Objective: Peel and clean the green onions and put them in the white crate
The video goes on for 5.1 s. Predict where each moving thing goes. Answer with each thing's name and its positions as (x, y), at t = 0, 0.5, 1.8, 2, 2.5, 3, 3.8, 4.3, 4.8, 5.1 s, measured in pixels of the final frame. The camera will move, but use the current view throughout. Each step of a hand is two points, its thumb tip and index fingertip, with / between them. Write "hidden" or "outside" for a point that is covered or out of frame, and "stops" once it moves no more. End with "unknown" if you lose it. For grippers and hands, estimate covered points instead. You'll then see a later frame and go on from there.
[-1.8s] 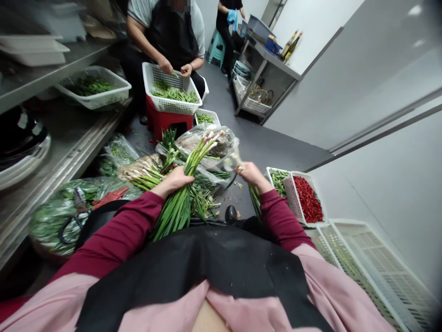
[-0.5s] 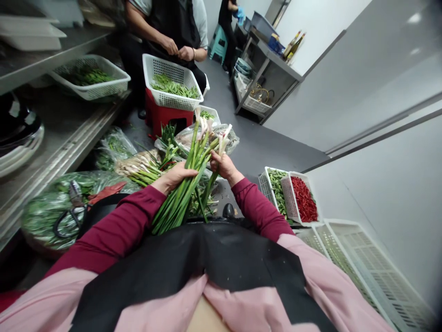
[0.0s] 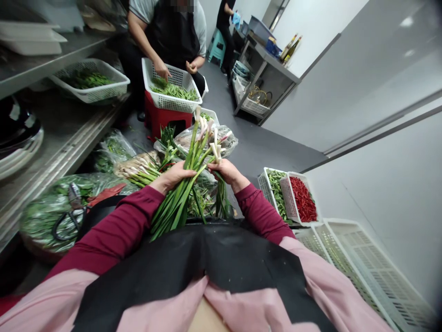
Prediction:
large bunch of unpeeled green onions: (183, 181) (175, 180) (179, 180) (179, 182) (178, 182) (171, 179) (178, 180) stops
bunch of peeled green onions: (220, 177) (254, 167) (222, 175) (222, 175) (251, 160) (226, 193) (238, 164) (214, 179) (217, 172) (216, 174)
left hand: (199, 173)/(198, 170) (186, 177)/(189, 175) (189, 180)/(193, 178) (189, 181)/(193, 178) (188, 183)/(192, 182) (185, 172)/(186, 171) (189, 170)/(196, 168) (191, 172)/(195, 169) (192, 176)/(198, 173) (189, 177)/(196, 173)
right hand: (204, 165)/(209, 170) (255, 148)/(256, 149) (229, 159)/(228, 155) (228, 158)/(227, 155) (264, 146)/(263, 147) (212, 188)/(217, 185) (237, 144)/(235, 143) (199, 164)/(207, 167) (212, 156)/(216, 158) (210, 159)/(211, 162)

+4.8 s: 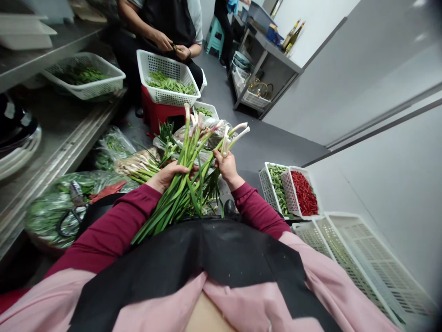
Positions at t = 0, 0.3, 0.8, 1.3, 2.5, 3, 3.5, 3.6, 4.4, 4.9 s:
large bunch of unpeeled green onions: (179, 177) (179, 178) (177, 176) (172, 176) (178, 177) (149, 174) (163, 172) (165, 172) (173, 177) (157, 171)
bunch of peeled green onions: (217, 168) (215, 169) (251, 157) (233, 177) (247, 166) (252, 180) (235, 174) (239, 169) (260, 165) (245, 173)
left hand: (191, 172)/(197, 169) (189, 173)/(195, 168) (185, 175)/(190, 172) (182, 170)/(188, 168) (186, 176)/(189, 174) (157, 169)/(163, 165) unknown
right hand: (212, 151)/(216, 154) (209, 154)/(210, 157) (261, 141)/(257, 140) (222, 162)/(222, 161) (251, 152)/(252, 152) (247, 176)/(248, 175) (230, 159)/(227, 158) (235, 153)/(230, 152) (239, 146)/(239, 149) (233, 159)/(231, 160)

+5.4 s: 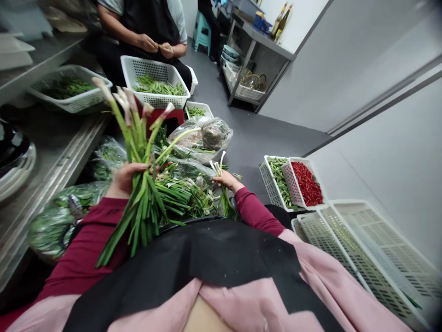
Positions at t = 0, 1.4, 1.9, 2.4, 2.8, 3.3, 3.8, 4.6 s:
large bunch of unpeeled green onions: (140, 175) (231, 149) (258, 159) (251, 171) (248, 178) (197, 186) (171, 193) (173, 195)
bunch of peeled green onions: (224, 188) (276, 186) outside outside outside outside hidden hidden
left hand: (145, 168)/(150, 163) (238, 154)/(237, 151) (263, 169)/(256, 168) unknown
right hand: (211, 178)/(211, 175) (240, 172)/(237, 168) (314, 173)/(308, 168) (378, 222)/(388, 219) (268, 170)/(262, 168) (223, 165)/(222, 168) (209, 173)/(211, 173) (224, 163)/(222, 167)

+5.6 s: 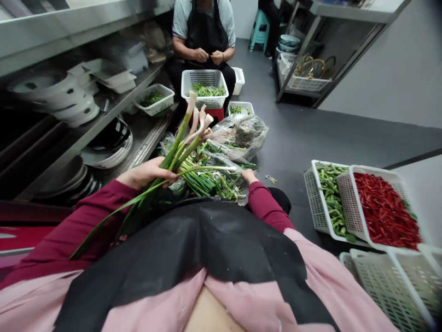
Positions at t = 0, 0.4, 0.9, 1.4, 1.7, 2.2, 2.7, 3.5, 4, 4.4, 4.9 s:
large bunch of unpeeled green onions: (166, 171) (184, 170) (184, 173) (168, 168) (196, 171) (198, 167) (192, 171) (189, 166) (166, 165) (194, 173) (187, 178)
small bunch of peeled green onions: hidden hidden hidden hidden hidden hidden (233, 171) (234, 172) (233, 176) (226, 175) (252, 161)
left hand: (180, 178)/(179, 177) (197, 175)/(195, 173) (196, 178)/(198, 175) (186, 161)/(185, 162) (208, 168)/(213, 167) (210, 165)/(214, 162) (203, 173)/(206, 168) (199, 171)/(199, 167) (181, 161)/(177, 161) (208, 171)/(206, 172) (200, 180)/(193, 181)

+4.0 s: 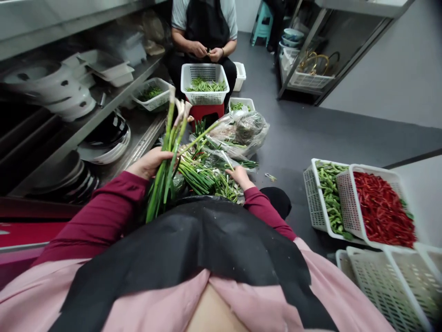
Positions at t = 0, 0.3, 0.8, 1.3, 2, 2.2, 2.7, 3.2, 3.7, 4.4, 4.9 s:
large bunch of unpeeled green onions: (166, 161) (194, 170) (187, 174) (170, 166) (183, 164) (183, 165) (165, 168) (175, 167) (194, 167) (174, 166) (202, 167)
small bunch of peeled green onions: (233, 172) (226, 172) (253, 158) (244, 170) (236, 171) (239, 172) (256, 165) (238, 173) (229, 168) (263, 165) (228, 172)
left hand: (180, 157)/(177, 157) (208, 168)/(206, 168) (200, 177)/(193, 178) (179, 170)/(175, 169) (191, 168)/(189, 165) (191, 169)/(189, 165) (175, 177)/(171, 176) (191, 168)/(188, 166) (208, 169)/(207, 167) (189, 170)/(187, 167) (215, 165)/(216, 163)
right hand: (229, 167)/(233, 172) (214, 165)/(211, 162) (250, 154)/(248, 154) (235, 163)/(237, 164) (226, 163)/(227, 167) (229, 164)/(232, 167) (252, 154)/(255, 157) (225, 166)/(225, 160) (221, 159)/(221, 161) (257, 150)/(256, 157) (217, 162)/(217, 163)

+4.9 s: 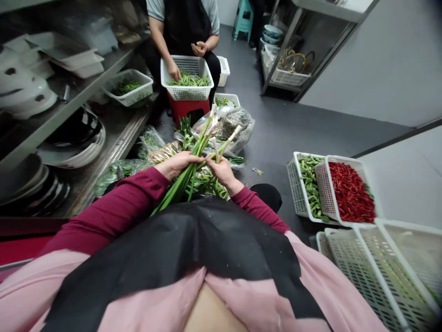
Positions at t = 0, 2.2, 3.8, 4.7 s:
large bunch of unpeeled green onions: (190, 164) (159, 162) (159, 160) (190, 165)
small bunch of peeled green onions: (218, 168) (239, 162) (229, 175) (217, 169)
left hand: (204, 162)/(204, 160) (172, 171)/(169, 167) (175, 162)/(173, 165) (205, 167)/(205, 161)
right hand: (205, 158)/(206, 160) (233, 150)/(231, 158) (219, 168)/(226, 173) (204, 161)/(210, 155)

